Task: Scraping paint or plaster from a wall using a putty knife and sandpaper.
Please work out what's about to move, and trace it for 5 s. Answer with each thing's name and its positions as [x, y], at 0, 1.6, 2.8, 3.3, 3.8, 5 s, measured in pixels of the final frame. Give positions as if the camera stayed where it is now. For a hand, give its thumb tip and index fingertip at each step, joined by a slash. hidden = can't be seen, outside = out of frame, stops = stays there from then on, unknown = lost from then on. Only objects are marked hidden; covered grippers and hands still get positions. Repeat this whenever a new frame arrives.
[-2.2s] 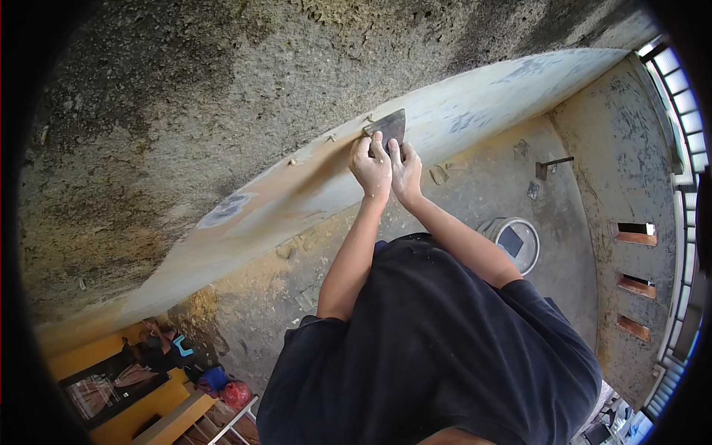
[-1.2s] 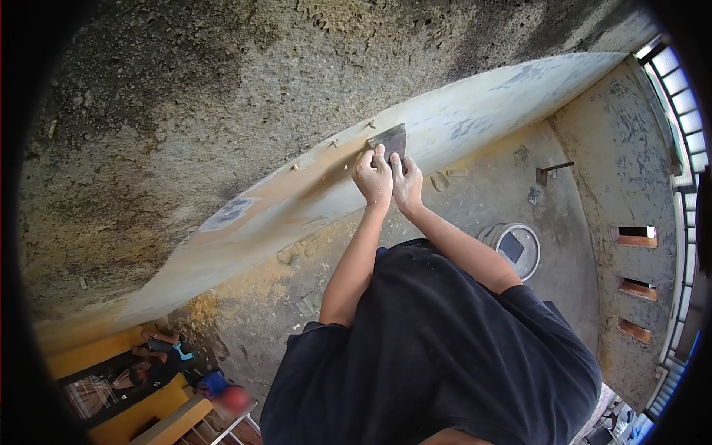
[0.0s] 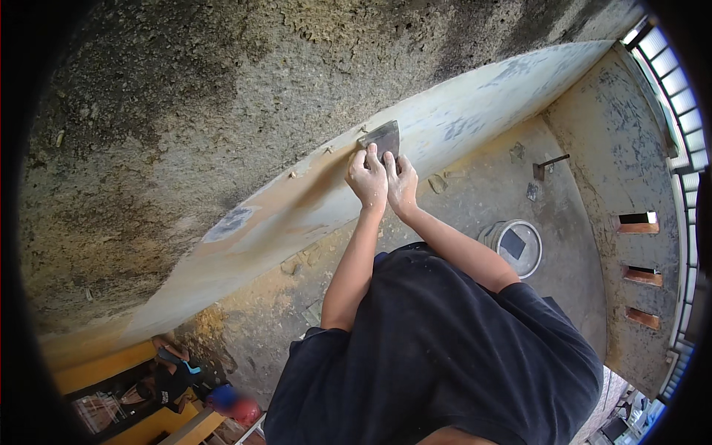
metal putty knife: [383, 141] [380, 144] [382, 153] [387, 141] [382, 138] [359, 155]
left hand: [373, 145]/[371, 159] [371, 149]/[369, 163] [371, 150]/[370, 162] [378, 143]/[376, 157] [372, 141]/[368, 154] [357, 164]/[350, 170]
right hand: [387, 154]/[392, 170] [384, 158]/[388, 172] [385, 161]/[390, 177] [391, 153]/[391, 168] [382, 153]/[380, 171] [359, 165]/[341, 176]

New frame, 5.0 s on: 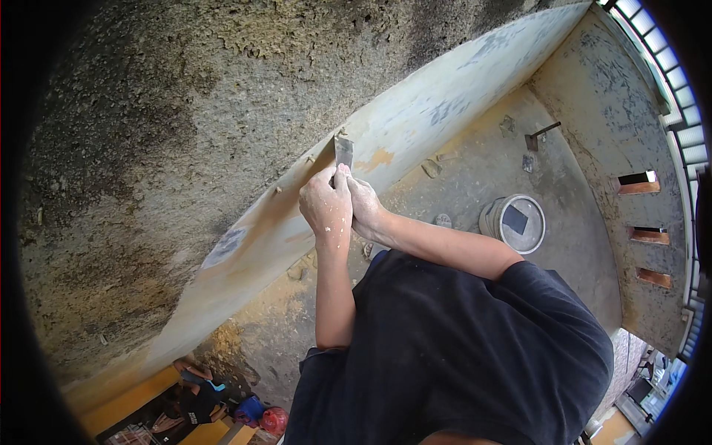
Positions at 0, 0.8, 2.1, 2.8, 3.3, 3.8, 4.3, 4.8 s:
metal putty knife: [344, 157] [399, 181] [388, 158] [386, 159] [386, 158] [382, 160] stops
dark piece of sandpaper: hidden [350, 237] [392, 203] [397, 199] [394, 198] stops
left hand: [342, 167]/[336, 174] [351, 204]/[341, 215] [383, 169]/[393, 171] [380, 162]/[389, 159] [384, 163]/[389, 165] [381, 163]/[388, 165] stops
right hand: [346, 167]/[329, 181] [404, 194]/[410, 183] [397, 168]/[394, 163] [386, 169]/[394, 169] [392, 171]/[397, 171] [393, 169]/[390, 166] stops

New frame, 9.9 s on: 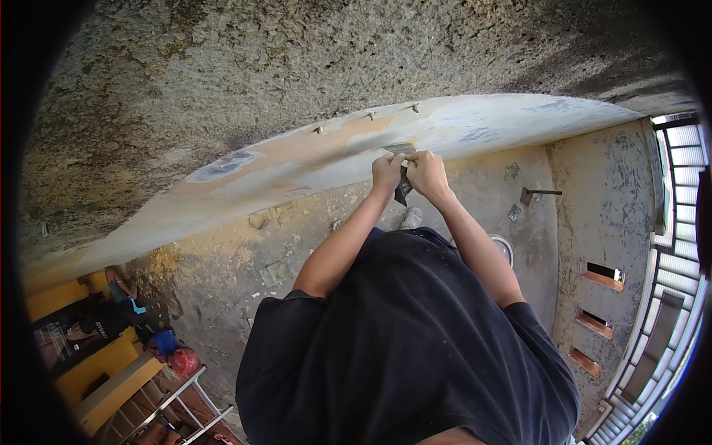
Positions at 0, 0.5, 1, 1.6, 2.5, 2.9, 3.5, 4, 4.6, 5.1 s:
metal putty knife: [402, 151] [411, 150] [412, 150] [407, 151] [411, 153] [408, 153] [396, 158] [394, 156] [398, 156] [424, 147]
left hand: [402, 156]/[404, 167] [411, 153]/[414, 164] [412, 154]/[414, 165] [410, 155]/[411, 165] [409, 155]/[411, 161] [406, 155]/[408, 163] [395, 159]/[398, 168] [392, 159]/[394, 169] [393, 160]/[395, 167] [420, 155]/[422, 160]
right hand: [412, 162]/[407, 158] [421, 160]/[417, 159] [421, 161]/[416, 157] [418, 161]/[413, 159] [418, 162]/[414, 160] [415, 163]/[411, 161] [408, 166]/[402, 162] [403, 167]/[398, 166] [404, 168]/[401, 168] [431, 163]/[426, 160]

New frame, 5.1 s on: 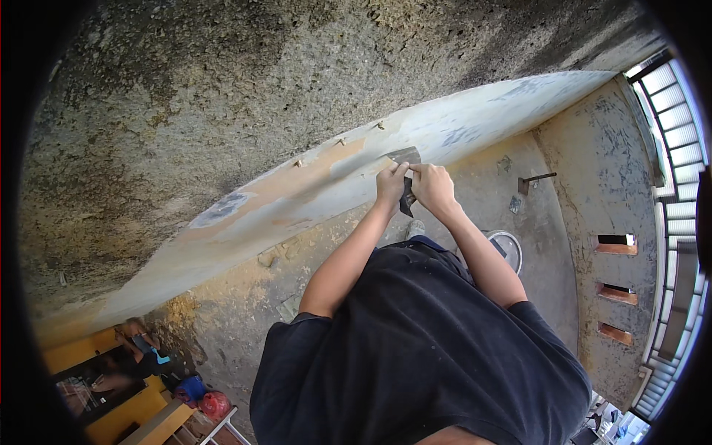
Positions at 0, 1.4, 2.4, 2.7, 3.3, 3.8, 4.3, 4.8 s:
metal putty knife: [406, 158] [398, 162] [370, 176] [363, 179] stops
dark piece of sandpaper: [407, 199] [399, 195] [375, 214] [369, 213] [369, 216] [372, 216] [368, 216] [367, 213]
left hand: [405, 166]/[408, 171] [397, 165]/[400, 172] [370, 181]/[375, 186] [361, 184]/[366, 189] [364, 184]/[367, 193] [367, 183]/[370, 192] [361, 184]/[364, 194] [361, 181]/[365, 191]
right hand: [415, 171]/[410, 169] [408, 171]/[406, 170] [381, 187]/[379, 187] [373, 189]/[369, 189] stops

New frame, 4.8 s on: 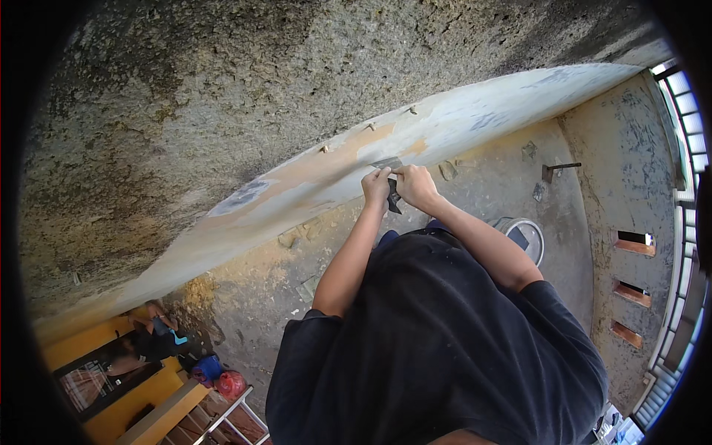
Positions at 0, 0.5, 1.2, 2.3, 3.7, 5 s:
metal putty knife: [389, 165] [392, 163] [388, 164] [378, 169] [386, 166] [371, 172]
left hand: [387, 166]/[391, 175] [392, 164]/[394, 176] [387, 166]/[390, 177] [381, 170]/[384, 181] [387, 167]/[389, 180] [372, 172]/[374, 186]
right hand: [401, 174]/[397, 174] [404, 172]/[401, 173] [399, 175]/[394, 172] [391, 177]/[386, 174] [400, 176]/[395, 172] [385, 181]/[380, 176]

